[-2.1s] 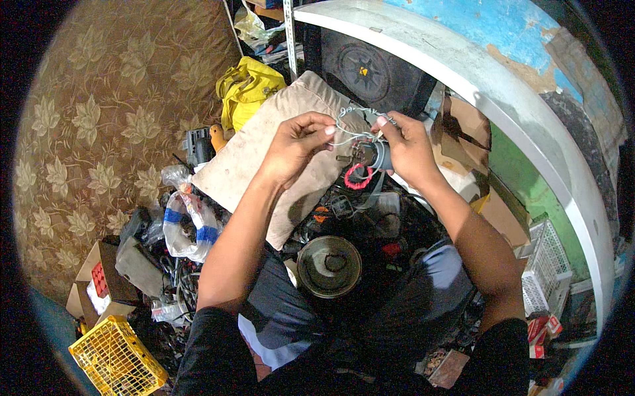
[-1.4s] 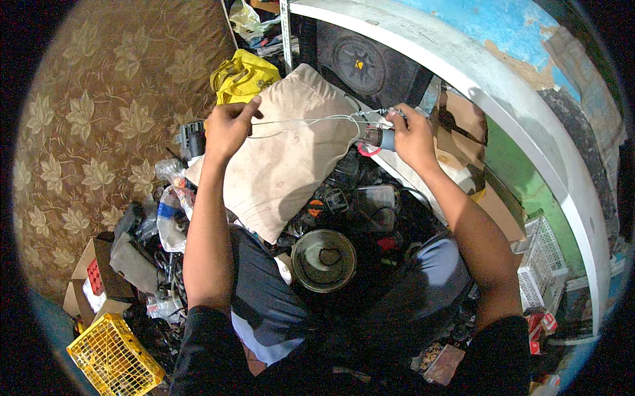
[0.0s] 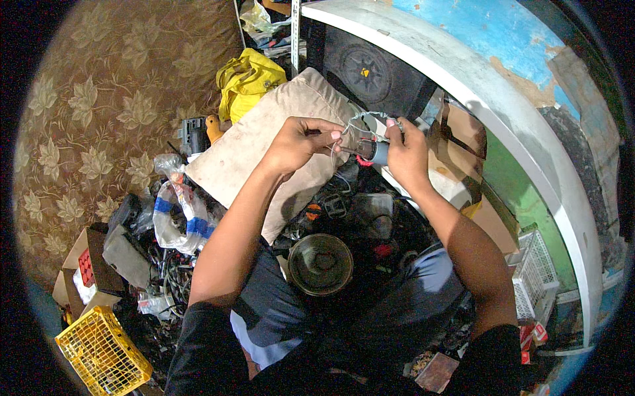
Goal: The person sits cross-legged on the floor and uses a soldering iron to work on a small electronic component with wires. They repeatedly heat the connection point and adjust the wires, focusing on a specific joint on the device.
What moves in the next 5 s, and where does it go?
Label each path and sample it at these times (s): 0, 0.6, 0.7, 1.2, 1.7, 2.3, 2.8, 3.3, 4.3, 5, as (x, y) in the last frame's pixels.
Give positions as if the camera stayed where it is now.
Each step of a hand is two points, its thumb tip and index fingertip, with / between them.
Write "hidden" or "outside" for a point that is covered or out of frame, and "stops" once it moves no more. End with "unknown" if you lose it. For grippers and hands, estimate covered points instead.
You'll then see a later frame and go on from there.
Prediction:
small blue-grey electrical component with pale wires and red ring: (370, 147) (362, 154) (358, 156) (352, 158) (358, 158) (362, 157) (367, 153) (371, 149) (386, 145) (393, 143)
left hand: (340, 135)/(343, 134) (348, 133)/(350, 135) (348, 133)/(346, 138) (340, 127)/(330, 132) (346, 128)/(335, 128) (345, 146)/(336, 159) (344, 144)/(338, 151) (324, 117)/(330, 120) (248, 84)/(272, 101) (269, 128)/(259, 128)
right hand: (389, 123)/(391, 125) (376, 128)/(377, 134) (371, 130)/(373, 135) (365, 129)/(367, 136) (371, 127)/(370, 141) (375, 127)/(376, 141) (381, 124)/(382, 137) (387, 122)/(386, 135) (399, 123)/(398, 134) (409, 124)/(408, 135)

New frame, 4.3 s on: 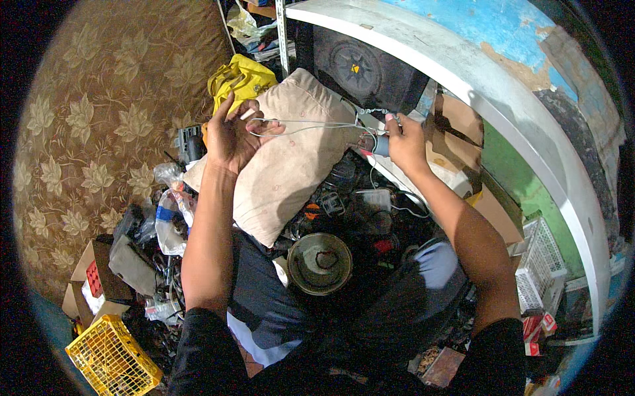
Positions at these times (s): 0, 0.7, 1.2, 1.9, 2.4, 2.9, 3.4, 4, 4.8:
small blue-grey electrical component with pale wires and red ring: (374, 140) (383, 137) (396, 133) (361, 147) (355, 151) (346, 159) stops
left hand: (230, 91)/(255, 105) (257, 131)/(249, 132) (226, 134)/(225, 124) (340, 136)/(339, 135) (335, 137)/(328, 126) (322, 139)/(321, 130) (324, 141)/(322, 124) (334, 137)/(318, 115) (336, 144)/(330, 119)
right hand: (387, 116)/(388, 128) (398, 117)/(399, 127) (414, 116)/(411, 128) (375, 120)/(378, 128) (369, 124)/(371, 127) (357, 133)/(360, 131) (359, 131)/(362, 129) (358, 132)/(360, 132) (359, 128)/(362, 126)

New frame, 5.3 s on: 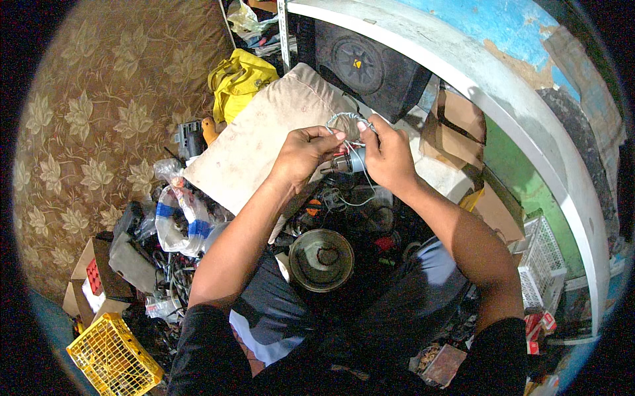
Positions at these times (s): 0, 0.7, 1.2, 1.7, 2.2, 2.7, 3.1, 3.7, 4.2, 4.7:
small blue-grey electrical component with pale wires and red ring: (352, 155) (351, 157) (352, 157) (345, 159) (352, 156) (358, 152) (360, 147) (364, 141) (368, 139) (378, 131)
left hand: (343, 135)/(343, 140) (344, 142)/(345, 135) (343, 147)/(340, 143) (334, 132)/(328, 123) (336, 136)/(340, 115) (346, 137)/(338, 106) (313, 108)/(321, 110) (283, 100)/(306, 110) (298, 101)/(313, 115) (307, 111)/(312, 126)
right hand: (363, 129)/(364, 129) (362, 130)/(362, 127) (363, 129)/(365, 128) (354, 136)/(355, 132) (365, 121)/(365, 128) (374, 115)/(371, 125) (374, 114)/(374, 122) (377, 113)/(371, 127) (382, 114)/(376, 126) (396, 107)/(389, 119)

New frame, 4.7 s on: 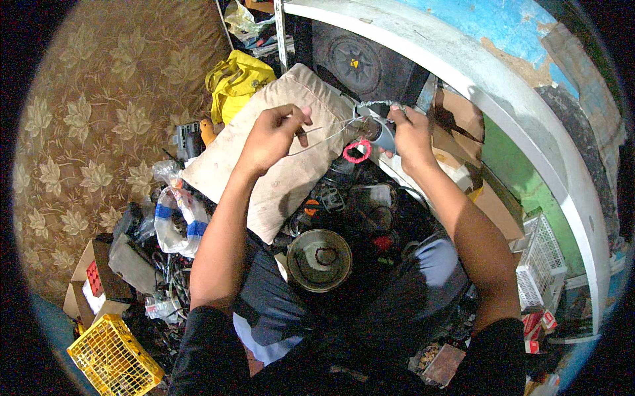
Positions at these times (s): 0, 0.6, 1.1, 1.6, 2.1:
small blue-grey electrical component with pale wires and red ring: (374, 131) (373, 138) (365, 149) (374, 139) (363, 146)
left hand: (302, 111)/(308, 126) (337, 152)/(344, 164) (317, 128)/(318, 143) (264, 131)/(251, 145) (342, 137)/(349, 137)
right hand: (393, 106)/(386, 118) (390, 108)/(386, 121) (378, 111)/(376, 130) (391, 104)/(384, 123) (379, 112)/(372, 131)

